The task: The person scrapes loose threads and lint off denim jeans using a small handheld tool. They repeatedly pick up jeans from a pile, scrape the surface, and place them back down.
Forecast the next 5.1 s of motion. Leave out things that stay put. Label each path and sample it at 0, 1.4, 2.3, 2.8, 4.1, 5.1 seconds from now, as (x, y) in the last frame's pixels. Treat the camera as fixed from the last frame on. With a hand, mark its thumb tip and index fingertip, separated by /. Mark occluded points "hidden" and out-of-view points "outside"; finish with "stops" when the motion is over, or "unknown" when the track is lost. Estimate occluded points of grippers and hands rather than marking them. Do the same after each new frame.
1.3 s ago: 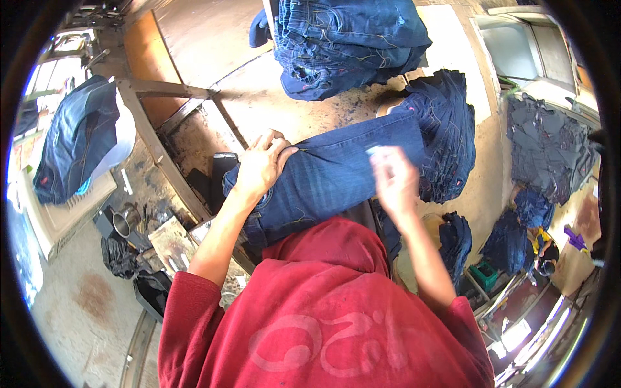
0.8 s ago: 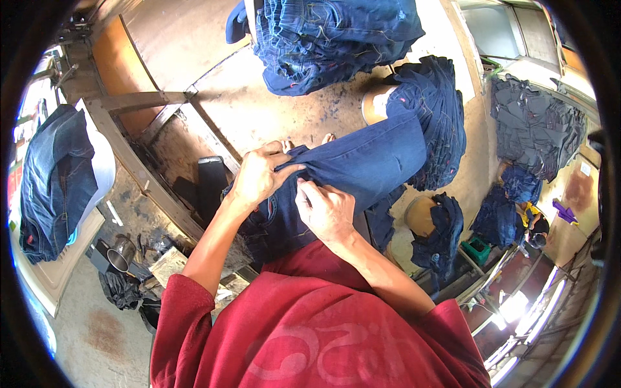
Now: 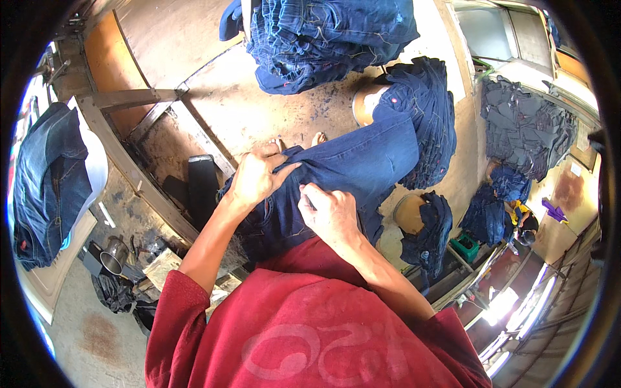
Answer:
small handheld scraper blade: (302, 187) (306, 185) (312, 187) (309, 189) (380, 181) (347, 197)
left hand: (294, 167)/(284, 161) (293, 161)/(281, 160) (292, 160)/(280, 161) (293, 160)/(282, 159) (246, 242)/(247, 224) (278, 249)/(277, 229)
right hand: (303, 191)/(304, 190) (307, 197)/(309, 194) (313, 196)/(313, 192) (310, 197)/(312, 195) (379, 188)/(376, 183) (319, 202)/(338, 210)

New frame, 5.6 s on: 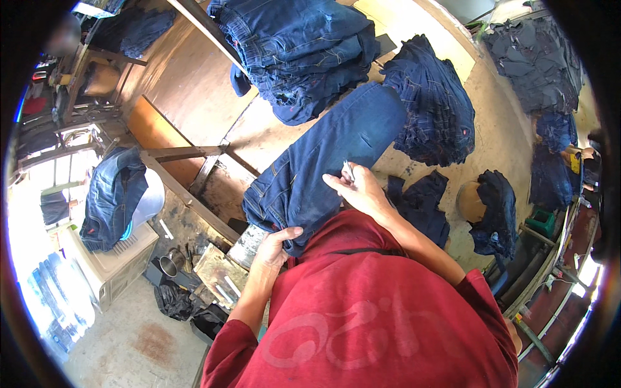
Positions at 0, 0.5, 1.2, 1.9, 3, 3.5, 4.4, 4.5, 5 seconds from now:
small handheld scraper blade: (348, 172) (316, 218) (305, 208) (307, 208) (317, 206) (307, 204) (310, 198) (311, 200) (373, 136)
left hand: (297, 230)/(299, 215) (302, 233)/(300, 212) (300, 228)/(295, 206) (300, 227)/(298, 207) (298, 230)/(299, 211) (298, 231)/(298, 209) (296, 231)/(297, 206) (295, 231)/(296, 206) (342, 162)/(331, 159)
right hand: (327, 180)/(345, 184) (318, 219)/(324, 215) (307, 209)/(314, 209) (314, 210)/(315, 207) (325, 208)/(324, 202) (317, 205)/(312, 200) (314, 199)/(314, 191) (316, 201)/(316, 194) (365, 140)/(367, 132)

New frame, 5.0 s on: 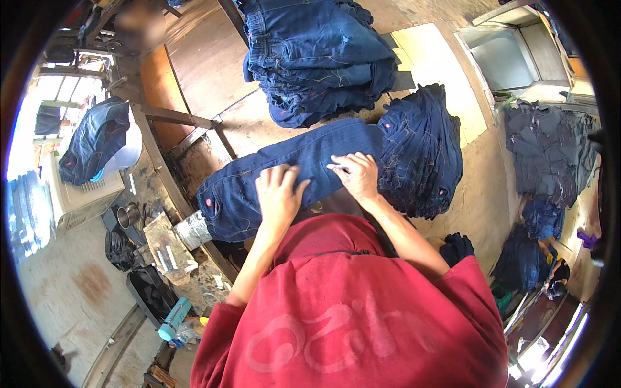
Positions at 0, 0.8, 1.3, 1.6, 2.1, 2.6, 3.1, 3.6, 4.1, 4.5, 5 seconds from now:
small handheld scraper blade: (340, 168) (348, 161) (348, 164) (346, 166) (347, 166) (343, 169) (383, 156) (381, 164) (413, 127) (413, 183) (341, 194)
faded blue jeans with red patch: (291, 175) (291, 177) (293, 175) (294, 174) (293, 175) (294, 174) (293, 175) (293, 174) (318, 163) (331, 153) (333, 150)
left hand: (300, 182)/(290, 176) (329, 172)/(330, 173) (323, 175)/(324, 181) (318, 177)/(321, 187) (319, 186)/(322, 183) (323, 199)/(317, 166) (322, 177)/(323, 176) (194, 201)/(184, 212) (261, 215)/(228, 215) (344, 196)/(339, 185) (274, 147)/(272, 140)
right hand: (331, 168)/(336, 162) (338, 161)/(344, 164) (336, 166)/(342, 168) (335, 170)/(339, 170) (334, 171)/(339, 169) (343, 173)/(349, 167) (377, 158)/(380, 159) (380, 150)/(375, 167) (405, 118)/(405, 128) (403, 172)/(405, 187) (325, 205)/(336, 183)

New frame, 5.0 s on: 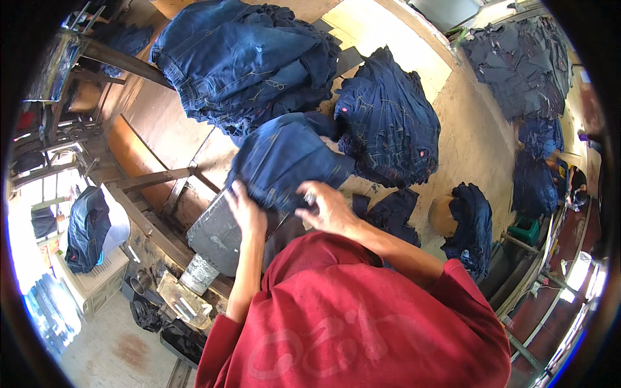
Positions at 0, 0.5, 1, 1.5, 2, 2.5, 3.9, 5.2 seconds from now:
small handheld scraper blade: (310, 199) (329, 193) (365, 156) (247, 197) (247, 193) (250, 196) (262, 202) (282, 188)
faded blue jeans with red patch: (286, 160) (264, 201) (269, 200) (260, 197) (260, 195) (261, 196) (265, 199) (251, 197)
left hand: (232, 180)/(231, 173) (194, 250)/(189, 260) (257, 162)/(250, 172) (252, 147)/(243, 155) (253, 145)/(245, 156) (251, 143)/(246, 158) (251, 143)/(248, 158) (248, 218)/(243, 218)
right hand: (299, 215)/(300, 190) (310, 193)/(327, 203) (348, 145)/(353, 156) (252, 203)/(249, 194) (253, 200)/(250, 196) (255, 201)/(251, 196) (265, 205)/(266, 208) (271, 189)/(278, 186)

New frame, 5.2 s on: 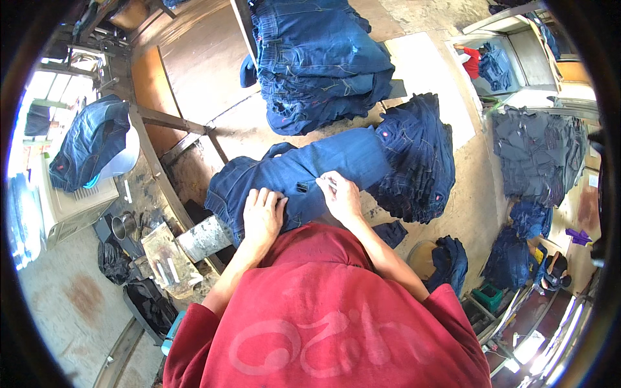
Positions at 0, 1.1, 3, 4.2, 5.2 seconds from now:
small handheld scraper blade: (329, 182) (333, 186) (333, 185) (521, 153) (429, 200)
faded blue jeans with red patch: (296, 179) (293, 178) (296, 174) (414, 135) (313, 48)
left hand: (285, 199)/(280, 198) (307, 201)/(309, 207) (300, 229)/(302, 192) (390, 100)/(388, 101) (278, 58)/(274, 32)
right hand: (318, 179)/(324, 179) (319, 189)/(324, 190) (324, 199)/(334, 194) (517, 136)/(515, 138) (415, 214)/(434, 199)

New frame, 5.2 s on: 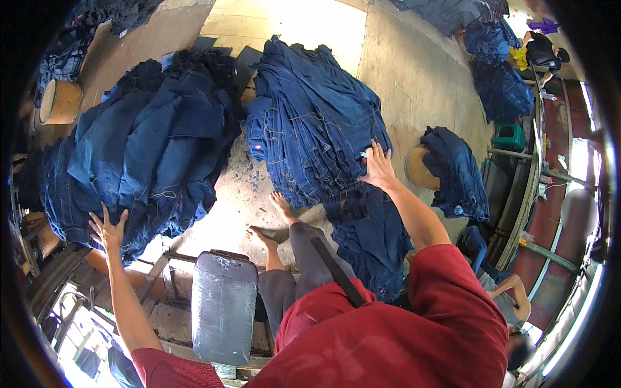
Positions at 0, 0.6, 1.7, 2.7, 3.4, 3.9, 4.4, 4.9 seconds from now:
small handheld scraper blade: (365, 154) (393, 128) (270, 281) (318, 122) (210, 338) (280, 164) (225, 304) (214, 283)
dark blue jeans with red patch: (320, 121) (335, 109) (269, 179) (229, 270) (225, 277) (240, 270) (238, 281) (228, 294)
left hand: (124, 214)/(101, 202) (123, 218)/(103, 208) (200, 236)/(215, 219) (261, 281)/(236, 262) (283, 244)/(274, 241) (227, 324)/(198, 322) (219, 251)/(206, 255) (195, 241)/(186, 241)
right hand: (362, 180)/(368, 149) (378, 147)/(393, 131) (264, 287)/(264, 276) (285, 115)/(293, 122) (210, 335)/(209, 334) (256, 181)/(280, 165) (235, 306)/(223, 305) (223, 289)/(216, 285)

